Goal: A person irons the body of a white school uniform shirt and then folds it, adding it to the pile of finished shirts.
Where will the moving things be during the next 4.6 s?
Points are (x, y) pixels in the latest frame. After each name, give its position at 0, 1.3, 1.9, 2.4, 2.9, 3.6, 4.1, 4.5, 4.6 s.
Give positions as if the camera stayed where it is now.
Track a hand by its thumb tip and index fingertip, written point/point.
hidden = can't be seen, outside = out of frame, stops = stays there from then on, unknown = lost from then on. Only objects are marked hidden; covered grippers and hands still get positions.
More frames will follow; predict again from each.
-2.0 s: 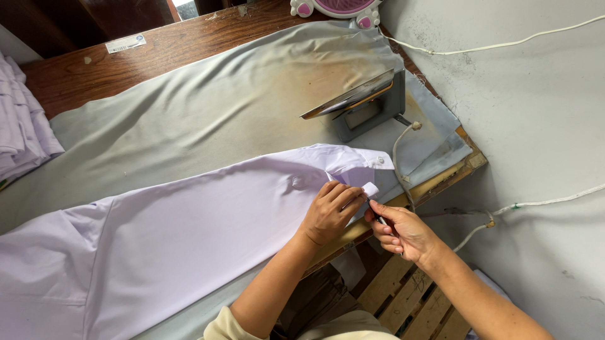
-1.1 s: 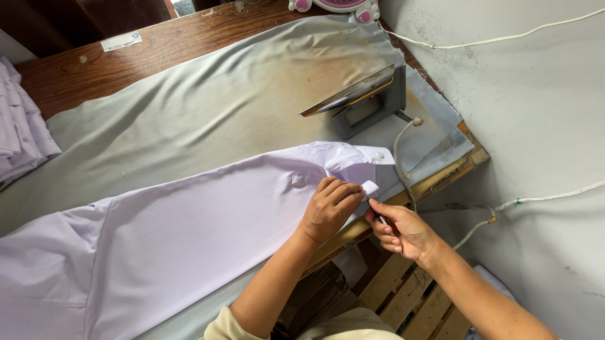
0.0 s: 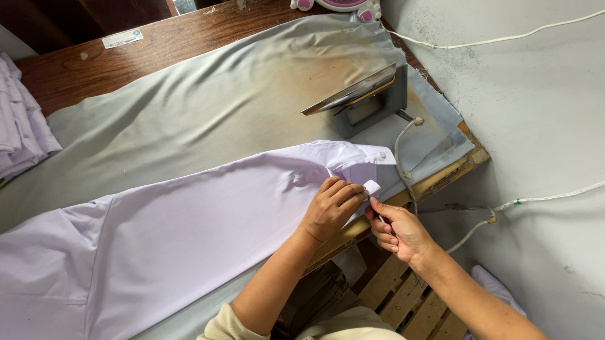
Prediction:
small thread snips: (380, 216) (378, 217) (377, 218) (368, 225) (366, 226) (389, 190) stops
left hand: (364, 200)/(363, 204) (362, 201)/(361, 205) (369, 206)/(374, 193) (368, 208)/(363, 215) (369, 212)/(367, 212) (362, 194)/(357, 190) (356, 191)/(351, 188) (366, 199)/(363, 191) (365, 199)/(360, 195)
right hand: (374, 202)/(369, 222) (371, 205)/(365, 222) (370, 205)/(367, 223) (368, 213)/(360, 228) (364, 216)/(359, 229) (372, 188)/(372, 193) stops

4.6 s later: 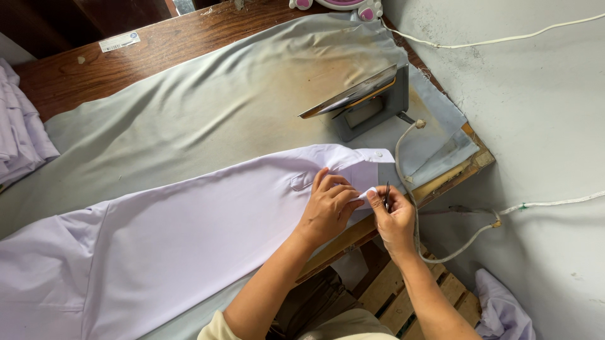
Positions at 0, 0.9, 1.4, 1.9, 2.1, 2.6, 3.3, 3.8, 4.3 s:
small thread snips: (388, 197) (396, 236) (386, 227) (383, 227) (382, 227) (381, 226) (379, 224) (373, 223) (369, 227)
left hand: (365, 206)/(360, 201) (363, 203)/(365, 204) (368, 223)/(367, 212) (364, 222)/(364, 210) (364, 222)/(364, 210) (365, 220)/(363, 211) (365, 214)/(369, 204) (360, 208)/(361, 196) (373, 211)/(368, 215)
right hand: (369, 197)/(370, 200) (387, 216)/(376, 232) (380, 213)/(374, 231) (377, 213)/(370, 230) (376, 213)/(369, 229) (377, 213)/(370, 229) (375, 209)/(370, 227) (368, 207)/(364, 225) (368, 213)/(363, 229)

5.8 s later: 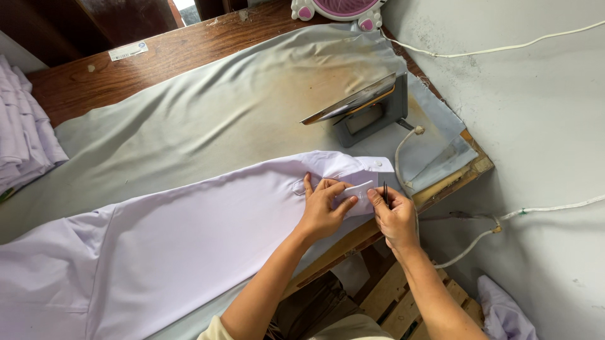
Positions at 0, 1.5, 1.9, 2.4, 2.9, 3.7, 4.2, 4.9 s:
small thread snips: (386, 196) (370, 218) (369, 218) (379, 221) (388, 198) (374, 201) (372, 201) (367, 202)
right hand: (371, 195)/(370, 201) (367, 204)/(360, 221) (365, 203)/(361, 223) (379, 210)/(373, 229) (388, 210)/(389, 202) (377, 209)/(389, 202) (373, 209)/(388, 202) (369, 202)/(387, 203)

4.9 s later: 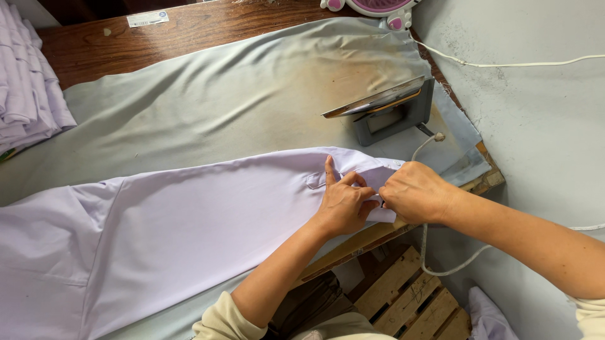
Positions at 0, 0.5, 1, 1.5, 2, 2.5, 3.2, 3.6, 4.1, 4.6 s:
small thread snips: (385, 204) (432, 173) (476, 143) (473, 164) stops
left hand: (379, 207)/(373, 202) (379, 207)/(371, 208) (383, 208)/(377, 199) (371, 204)/(372, 198) (378, 202)/(376, 200) (378, 168)/(386, 161) (378, 189)/(382, 190) (383, 182)/(382, 181) (386, 181)/(381, 180) (381, 192)/(382, 184)
right hand: (386, 204)/(404, 206) (386, 202)/(403, 208) (469, 151)/(487, 144) (436, 170)/(436, 168) (382, 197)/(381, 199) (385, 213)/(384, 212) (393, 196)/(395, 197) stops

